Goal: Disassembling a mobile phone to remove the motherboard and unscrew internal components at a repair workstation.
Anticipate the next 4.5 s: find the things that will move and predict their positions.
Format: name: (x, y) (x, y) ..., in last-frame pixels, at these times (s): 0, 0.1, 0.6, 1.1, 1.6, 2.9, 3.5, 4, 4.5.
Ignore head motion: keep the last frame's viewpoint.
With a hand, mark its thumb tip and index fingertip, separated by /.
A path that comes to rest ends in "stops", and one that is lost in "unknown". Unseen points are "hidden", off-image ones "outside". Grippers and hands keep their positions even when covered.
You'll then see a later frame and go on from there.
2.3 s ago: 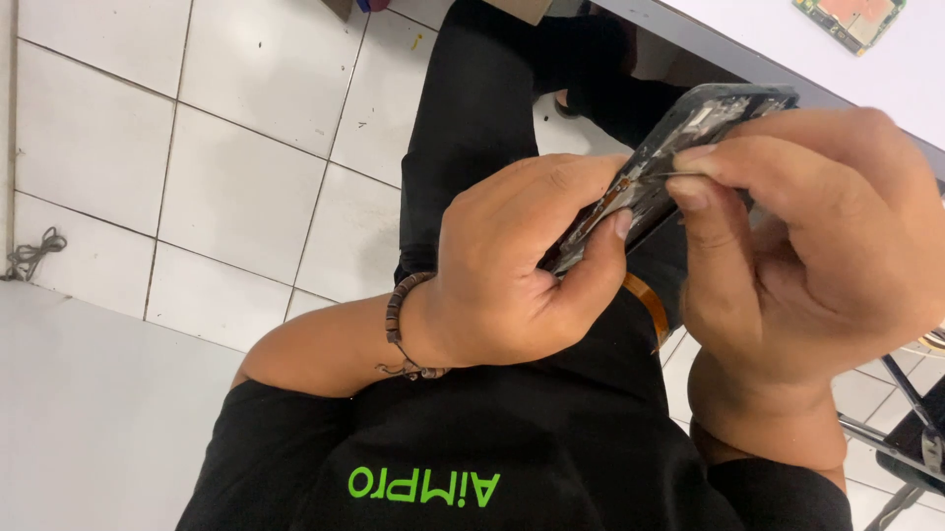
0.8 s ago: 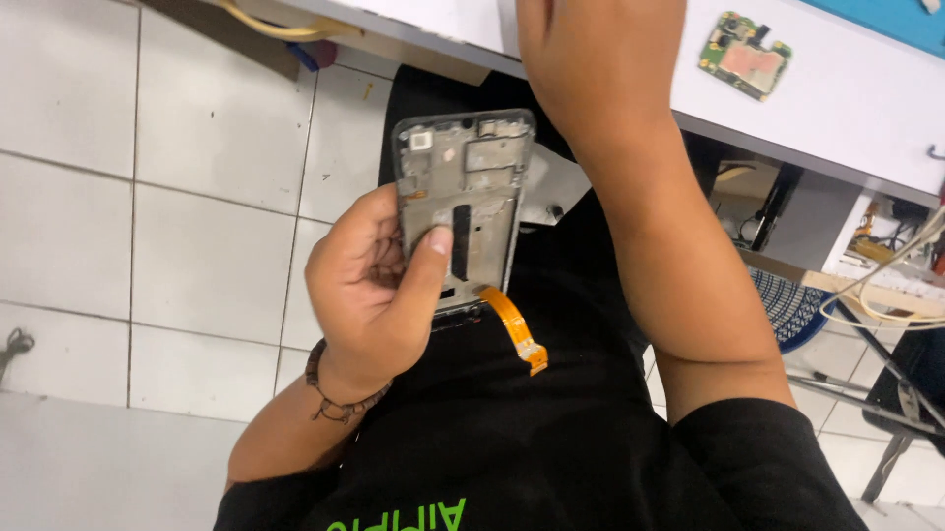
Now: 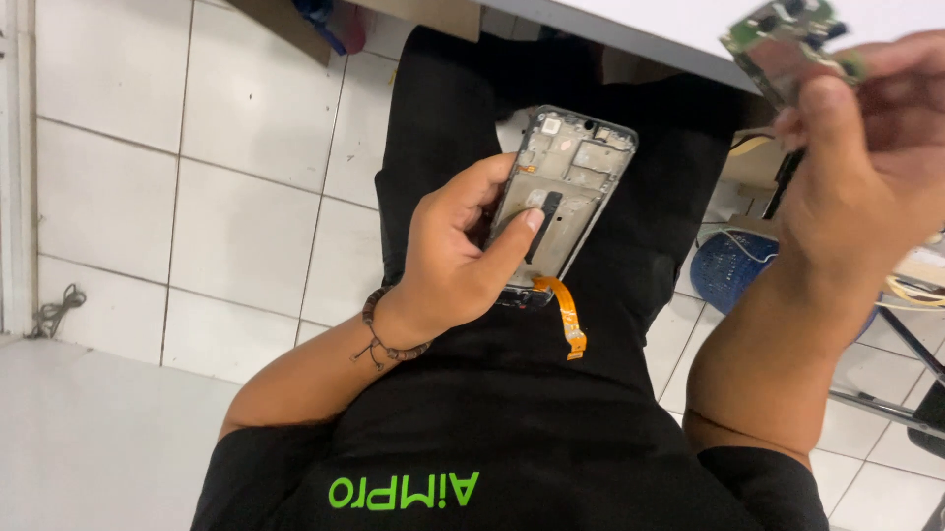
phone frame with orange flex cable: (558, 207) (563, 213) (585, 234) (583, 236) (593, 230) stops
green motherboard: (790, 53) (764, 117) (614, 203) (609, 206) (618, 207) (611, 188) (607, 192) (602, 240) (756, 169)
left hand: (538, 211)/(546, 165) (543, 218)/(541, 154) (559, 239)/(572, 189) (563, 244)/(575, 192) (574, 244)/(592, 185) (574, 219)/(583, 189) (571, 220)/(578, 187) (565, 233)/(570, 186) (564, 229)/(570, 170)
right hand: (818, 78)/(847, 76) (794, 137)/(828, 133) (654, 208)/(679, 203) (642, 202)/(669, 196) (649, 197)/(681, 189) (642, 204)/(668, 175) (629, 207)/(669, 180) (641, 235)/(670, 243) (756, 209)/(782, 178)

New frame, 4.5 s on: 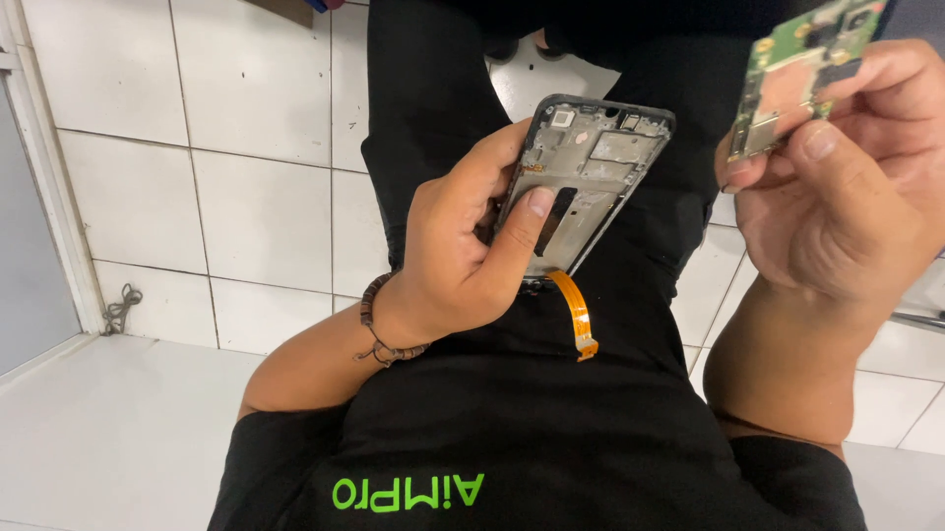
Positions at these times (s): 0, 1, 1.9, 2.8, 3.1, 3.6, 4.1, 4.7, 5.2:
phone frame with orange flex cable: (579, 192) (567, 197) (570, 194) (573, 196) (578, 200) (572, 212) (577, 232) (554, 225) (553, 221)
green motherboard: (800, 81) (587, 149) (582, 145) (589, 146) (596, 156) (589, 198) (588, 236) (579, 207) (577, 195)
left hand: (544, 197)/(545, 121) (524, 173)/(551, 101) (527, 175)/(543, 126) (524, 177)/(541, 134) (530, 180)/(549, 140) (549, 231)/(545, 179) (545, 259)/(561, 208) (530, 236)/(540, 170) (519, 223)/(541, 164)
right hand: (802, 135)/(839, 89) (629, 132)/(648, 131) (626, 122)/(642, 112) (622, 168)/(658, 105) (624, 180)/(657, 113) (624, 191)/(669, 171) (629, 220)/(670, 216) (630, 190)/(650, 188) (620, 169)/(653, 174)

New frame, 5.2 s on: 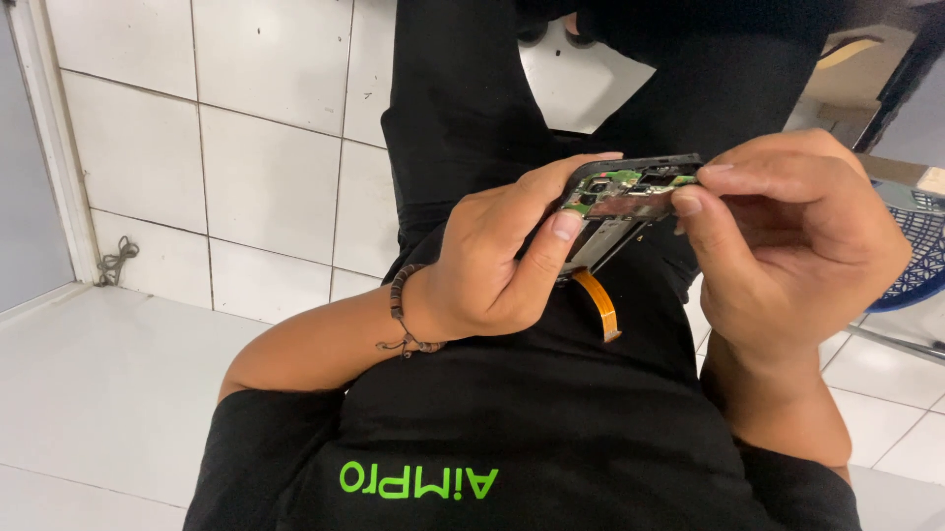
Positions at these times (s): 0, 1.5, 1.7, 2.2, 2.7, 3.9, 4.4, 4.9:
green motherboard: (628, 193) (616, 180) (616, 180) (616, 182) (606, 179) (601, 193) (606, 225) (598, 245)
left hand: (569, 218)/(599, 157) (570, 193)/(597, 146) (577, 199)/(599, 144) (575, 195)/(599, 143) (561, 190)/(556, 116) (588, 211)/(620, 174) (589, 207)/(611, 210) (583, 230)/(582, 230)
right hand: (678, 169)/(715, 179) (673, 172)/(684, 152) (676, 171)/(684, 147) (666, 197)/(685, 153) (657, 214)/(675, 147) (632, 238)/(650, 173) (629, 236)/(649, 172) (643, 246)/(636, 246)

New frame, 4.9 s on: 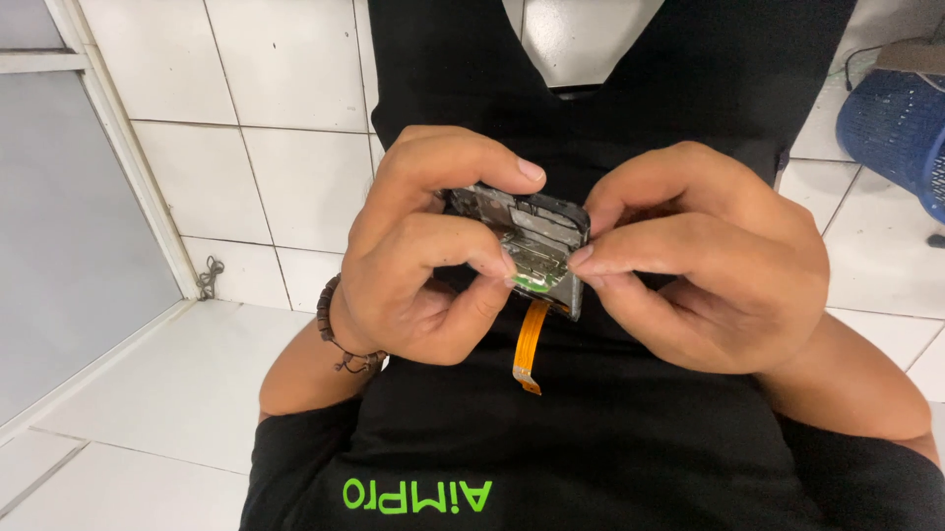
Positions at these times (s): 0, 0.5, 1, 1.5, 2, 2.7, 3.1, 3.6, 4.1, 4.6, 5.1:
phone frame with orange flex cable: (523, 248) (515, 268) (516, 284) (508, 264) (536, 200) (584, 231) (553, 208) (548, 207) (547, 204) (538, 207) (550, 218)
green motherboard: (524, 268) (498, 295) (488, 309) (485, 294) (430, 229) (426, 247) (486, 194) (508, 178) (506, 176) (500, 173) (512, 186)
left hand: (507, 252)/(500, 256) (490, 268)/(535, 314) (479, 279)/(537, 332) (498, 304)/(514, 283) (416, 229)/(438, 204) (426, 249)/(421, 187) (497, 202)/(457, 168) (512, 181)/(476, 154) (511, 179)/(477, 147) (509, 174)/(477, 125) (521, 186)/(487, 124)
right hand: (593, 254)/(580, 257) (580, 292)/(582, 293) (582, 316)/(581, 306) (580, 281)/(599, 257) (599, 179)/(633, 133) (616, 166)/(615, 125) (615, 183)/(646, 138) (602, 188)/(629, 147) (597, 188)/(627, 145) (586, 192)/(614, 144) (584, 208)/(626, 142)

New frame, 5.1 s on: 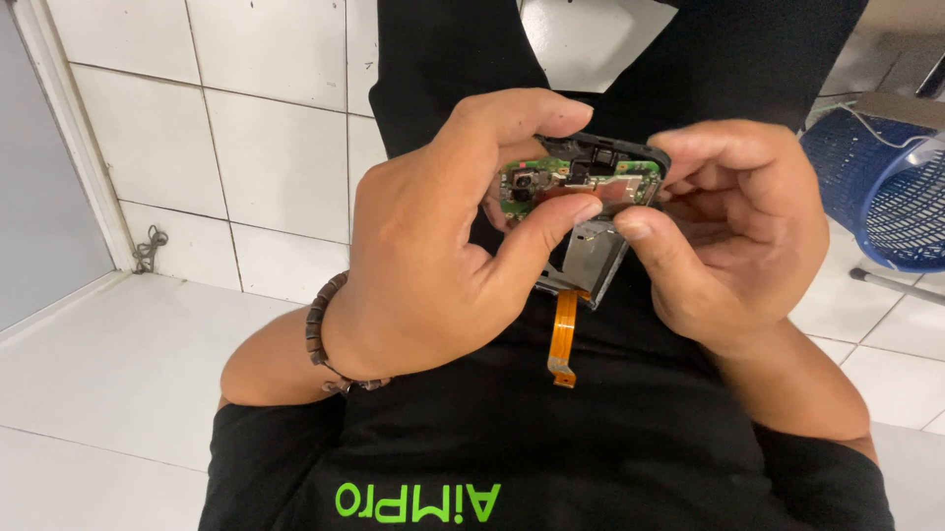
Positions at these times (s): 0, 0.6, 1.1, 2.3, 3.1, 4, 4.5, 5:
phone frame with orange flex cable: (588, 221) (595, 220) (599, 211) (578, 225) (608, 246) (531, 106) (543, 61) (489, 21)
green motherboard: (579, 186) (602, 175) (606, 161) (591, 176) (622, 197) (540, 40) outside outside
left hand: (584, 186)/(567, 116) (590, 170)/(568, 159) (605, 137)/(591, 72) (573, 195)/(570, 174) (609, 220)/(610, 192) (516, 54)/(528, 68) (532, 6)/(540, 28) outside
right hand: (627, 215)/(677, 153) (626, 195)/(653, 165) (631, 179)/(652, 155) (646, 192)/(658, 129) (655, 164)/(657, 159) unknown

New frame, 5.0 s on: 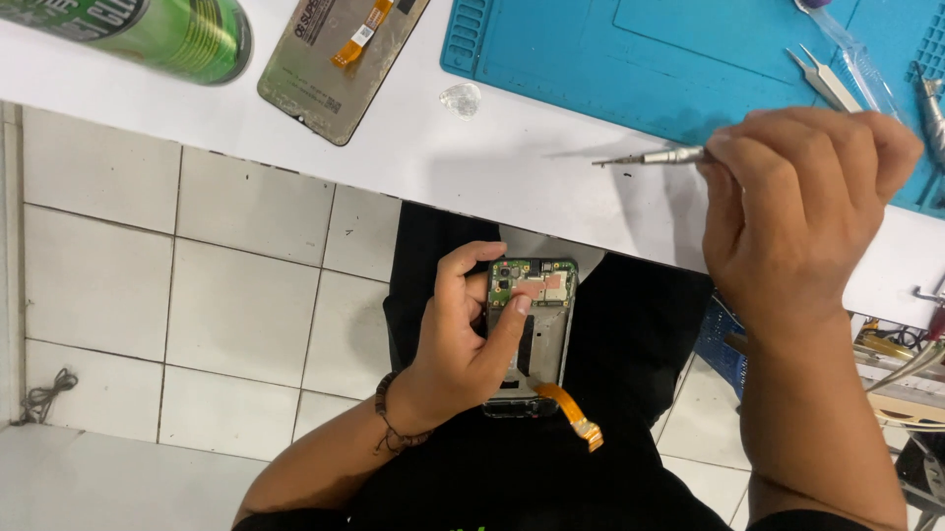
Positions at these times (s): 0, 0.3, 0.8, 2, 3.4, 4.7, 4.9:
phone frame with orange flex cable: (529, 332) (557, 333) (578, 358) (592, 370) (589, 357) (598, 341) (597, 338)
green motherboard: (532, 285) (560, 275) (581, 306) (590, 319) (587, 311) (602, 309) (601, 308)
silver screwdriver with blue cap: (687, 155) (666, 285) (652, 323) (670, 356) (677, 323) (708, 374) (703, 378)
left hand: (520, 304)/(511, 256) (544, 309)/(560, 286) (575, 338)/(579, 330) (576, 353)/(580, 342) (589, 351)/(583, 319) (592, 339)/(585, 285) (589, 337)/(584, 285)
right hand: (709, 154)/(722, 150) (687, 277)/(697, 285) (666, 321)/(677, 326) (689, 354)/(691, 349) (690, 323)/(727, 302) (702, 368)/(776, 370) (690, 370)/(767, 377)

